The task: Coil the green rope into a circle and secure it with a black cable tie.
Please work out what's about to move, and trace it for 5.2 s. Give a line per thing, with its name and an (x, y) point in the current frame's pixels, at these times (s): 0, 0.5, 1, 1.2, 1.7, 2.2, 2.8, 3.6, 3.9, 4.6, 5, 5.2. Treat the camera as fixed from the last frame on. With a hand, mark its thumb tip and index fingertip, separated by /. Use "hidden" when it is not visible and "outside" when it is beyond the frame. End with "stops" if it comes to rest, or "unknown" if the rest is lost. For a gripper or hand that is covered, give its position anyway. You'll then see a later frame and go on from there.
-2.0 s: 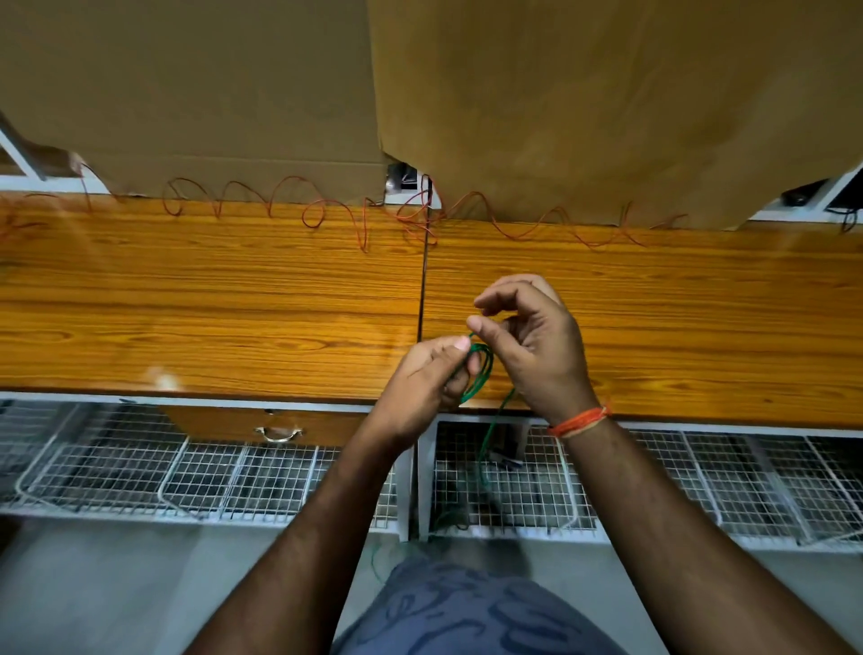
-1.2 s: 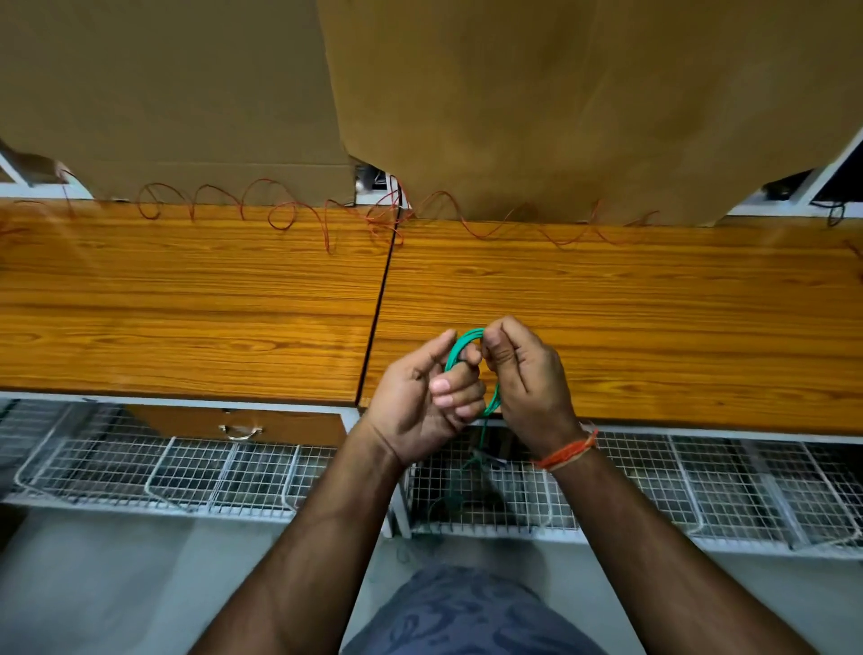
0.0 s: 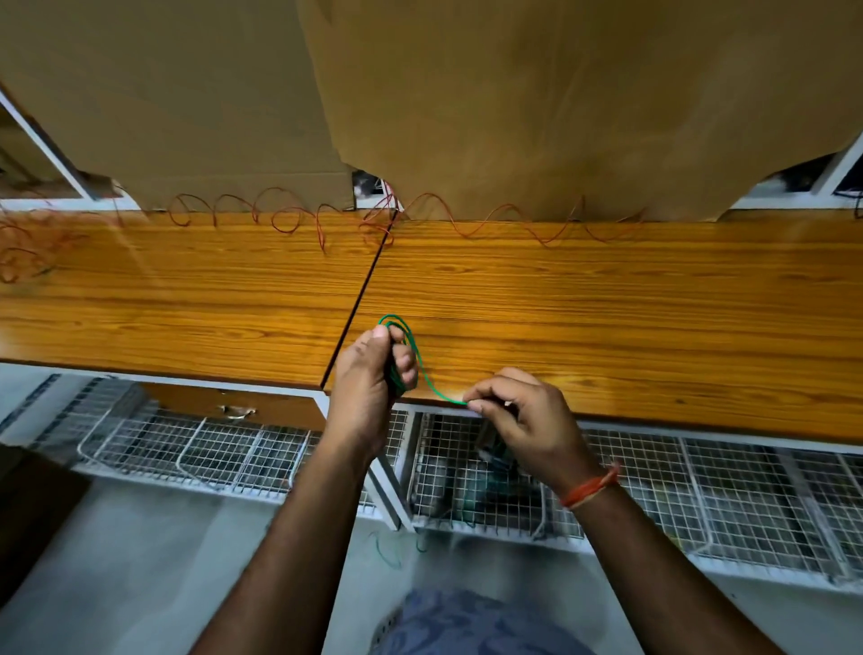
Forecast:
green rope: (401, 354) (378, 360) (379, 363) (383, 363) (380, 368) (319, 344) (366, 358) (377, 355) (371, 361) (344, 349) (368, 354) (372, 354)
left hand: (384, 326)/(400, 339) (374, 338)/(393, 359) (362, 333)/(368, 358) (365, 330)/(371, 352) (354, 332)/(351, 347) (296, 322)/(300, 327) (345, 322)/(361, 351) (356, 329)/(370, 341) (345, 329)/(345, 339) (335, 322)/(351, 342) (339, 321)/(351, 346) (344, 323)/(354, 346)
right hand: (471, 400)/(464, 400) (417, 367)/(407, 355) (391, 332)/(391, 325) (399, 325)/(391, 354) (404, 340)/(399, 367) (424, 387)/(416, 384) (371, 324)/(361, 311) (397, 314)/(396, 351) (402, 350)/(397, 369) (365, 354)/(359, 343) (373, 312)/(371, 298) (393, 308)/(378, 341)

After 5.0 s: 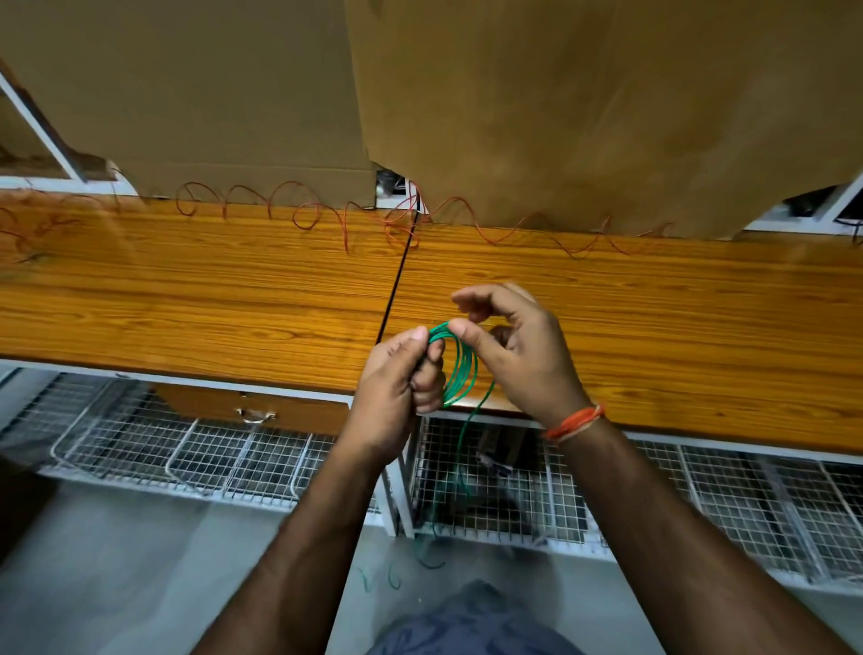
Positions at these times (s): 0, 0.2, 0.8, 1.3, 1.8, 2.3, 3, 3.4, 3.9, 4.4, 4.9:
green rope: (452, 363) (455, 364) (465, 376) (385, 353) (382, 343) (390, 328) (426, 369) (456, 374) (466, 370) (383, 346) (392, 357)
left hand: (424, 328)/(435, 355) (427, 330)/(441, 355) (448, 345)/(478, 367) (342, 316)/(361, 341) (341, 312)/(356, 339) (346, 298)/(361, 321) (409, 336)/(430, 362) (428, 333)/(442, 363) (445, 332)/(470, 359) (340, 319)/(351, 333) (362, 325)/(388, 342)
right hand: (457, 320)/(453, 306) (479, 317)/(453, 350) (490, 324)/(465, 365) (490, 448)/(504, 461) (494, 408)/(489, 419) (483, 418)/(494, 428) (452, 367)/(447, 364) (460, 332)/(450, 331) (492, 327)/(478, 363) (506, 406)/(509, 406) (458, 397)/(451, 394)

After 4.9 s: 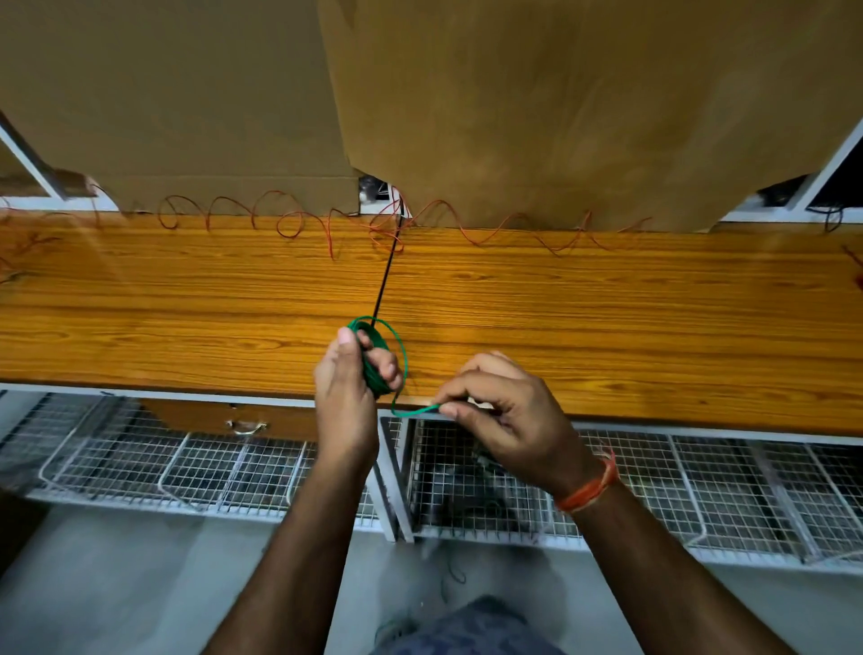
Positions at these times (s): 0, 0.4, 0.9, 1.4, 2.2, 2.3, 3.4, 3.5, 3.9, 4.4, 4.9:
green rope: (376, 361) (432, 379) (448, 372) (432, 377) (431, 375) (438, 378) (505, 386) (519, 391) (474, 388) (487, 398) (520, 426)
left hand: (346, 331)/(373, 346) (400, 339)/(431, 371) (427, 344)/(460, 365) (395, 343)/(407, 361) (422, 344)/(435, 382) (415, 340)/(440, 385) (483, 342)/(523, 375) (506, 349)/(529, 377) (434, 358)/(457, 378) (453, 365)/(482, 385) (488, 395)/(507, 429)
right hand: (443, 397)/(436, 395) (440, 336)/(431, 333) (462, 322)/(449, 359) (467, 365)/(461, 383) (438, 361)/(435, 355) (445, 345)/(444, 338) (533, 338)/(519, 378) (543, 341)/(531, 382) (575, 425)/(581, 420) (574, 463)/(555, 466) (523, 372)/(511, 368)

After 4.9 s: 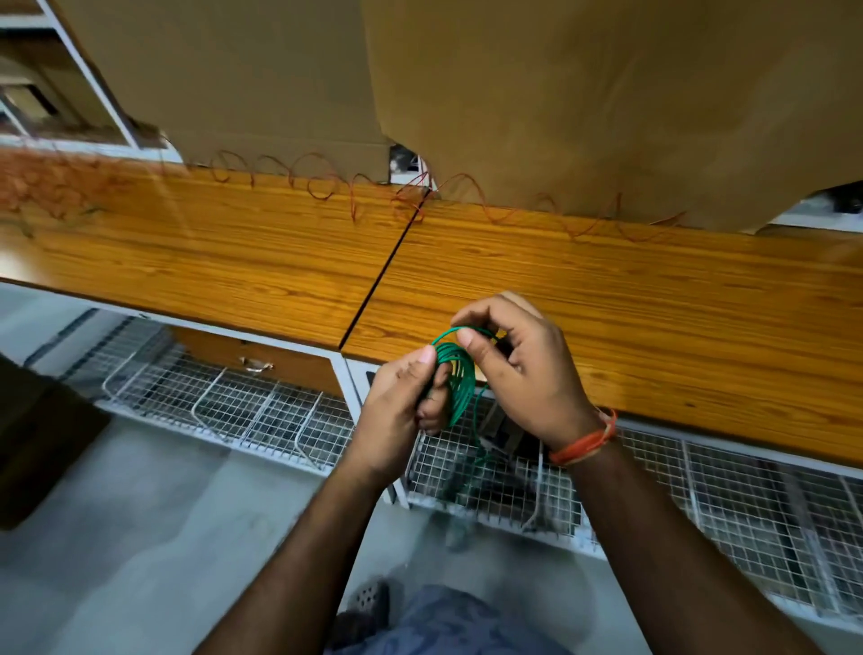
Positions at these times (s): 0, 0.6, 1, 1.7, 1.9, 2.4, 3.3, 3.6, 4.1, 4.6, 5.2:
green rope: (453, 378) (381, 344) (318, 313) (283, 298) (284, 292) (318, 303) (396, 366) (407, 369) (401, 361) (371, 363) (351, 339)
left hand: (426, 344)/(439, 379) (368, 304)/(374, 328) (289, 281)/(278, 291) (283, 267)/(298, 298) (283, 266)/(302, 298) (305, 274)/(307, 303) (371, 326)/(371, 355) (383, 330)/(380, 360) (377, 326)/(371, 356) (363, 329)/(358, 357) (321, 308)/(324, 317)
right hand: (464, 329)/(455, 324) (397, 307)/(398, 329) (400, 356)/(398, 349) (290, 328)/(281, 311) (309, 312)/(299, 296) (341, 292)/(338, 281) (441, 413)/(446, 432) (444, 416)/(449, 426) (429, 431)/(442, 438) (412, 344)/(416, 351) (411, 405)/(408, 409)

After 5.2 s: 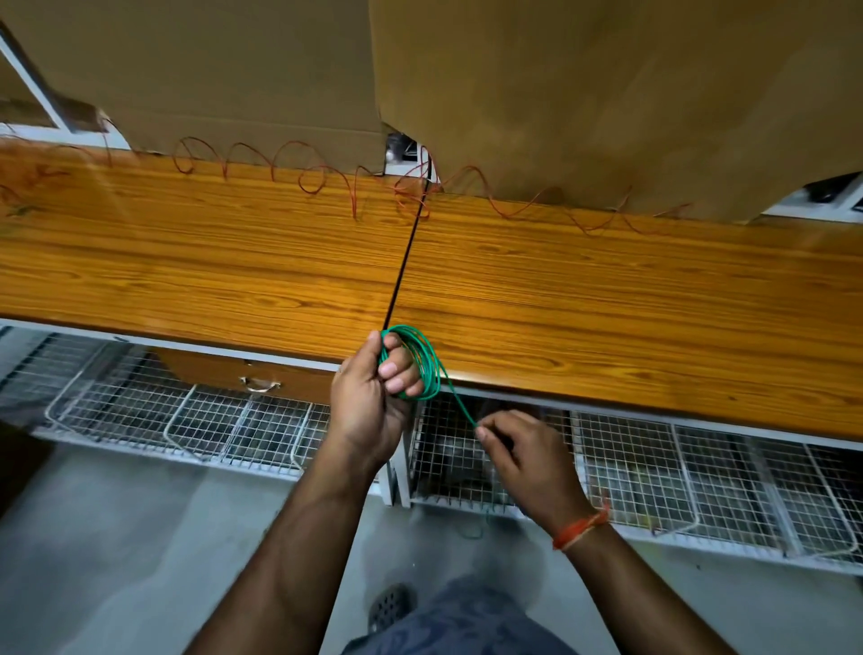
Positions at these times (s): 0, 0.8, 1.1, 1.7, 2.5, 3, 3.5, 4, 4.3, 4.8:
green rope: (411, 362) (384, 336) (389, 347) (387, 347) (357, 333) (338, 334) (381, 363) (402, 368) (446, 371) (492, 371)
left hand: (378, 330)/(390, 342) (377, 303)/(391, 336) (362, 302)/(379, 337) (363, 308)/(390, 340) (319, 293)/(320, 311) (330, 302)/(345, 323) (369, 325)/(381, 358) (388, 323)/(403, 356) (419, 314)/(455, 357) (459, 329)/(472, 351)
right hand: (479, 427)/(473, 430) (417, 333)/(412, 323) (399, 314)/(402, 294) (410, 305)/(409, 335) (432, 370)/(435, 361) (380, 382)/(379, 378) (401, 324)/(397, 310) (423, 320)/(426, 348) (475, 320)/(472, 354) (531, 342)/(521, 354)

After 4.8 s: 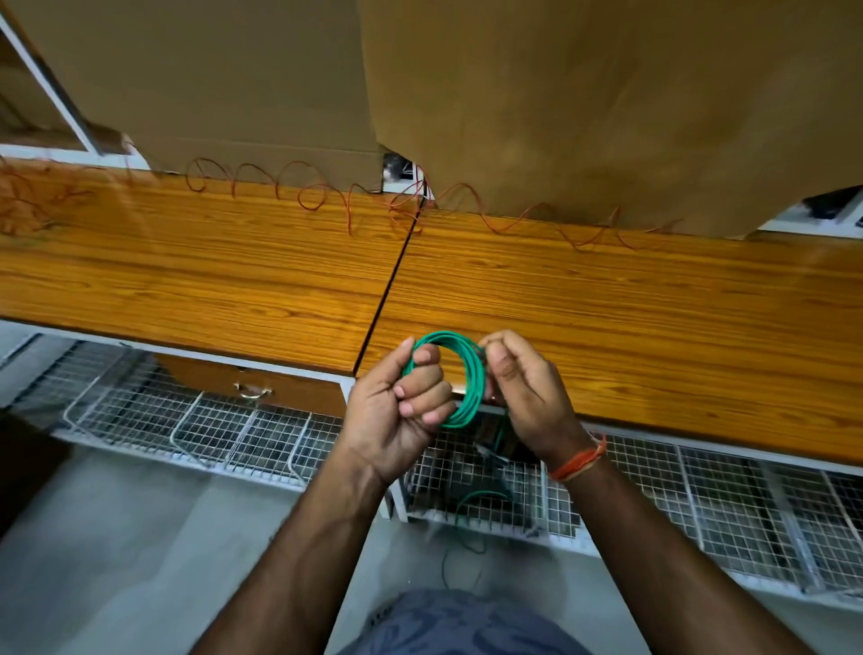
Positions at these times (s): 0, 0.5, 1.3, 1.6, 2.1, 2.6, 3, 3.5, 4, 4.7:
green rope: (446, 378) (404, 355) (442, 369) (434, 370) (440, 374) (425, 383) (397, 376) (369, 353) (383, 351) (419, 372)
left hand: (415, 337)/(422, 357) (368, 323)/(390, 342) (424, 339)/(429, 371) (415, 330)/(425, 362) (423, 331)/(440, 367) (407, 327)/(441, 370) (363, 328)/(369, 353) (339, 324)/(353, 336) (373, 330)/(395, 348) (392, 322)/(415, 354)
right hand: (487, 351)/(479, 363) (467, 415)/(463, 419) (444, 329)/(437, 316) (448, 322)/(435, 342) (465, 321)/(454, 360) (458, 324)/(445, 364) (470, 354)/(470, 371) (412, 421)/(403, 410) (404, 371)/(398, 367) (428, 317)/(420, 313)

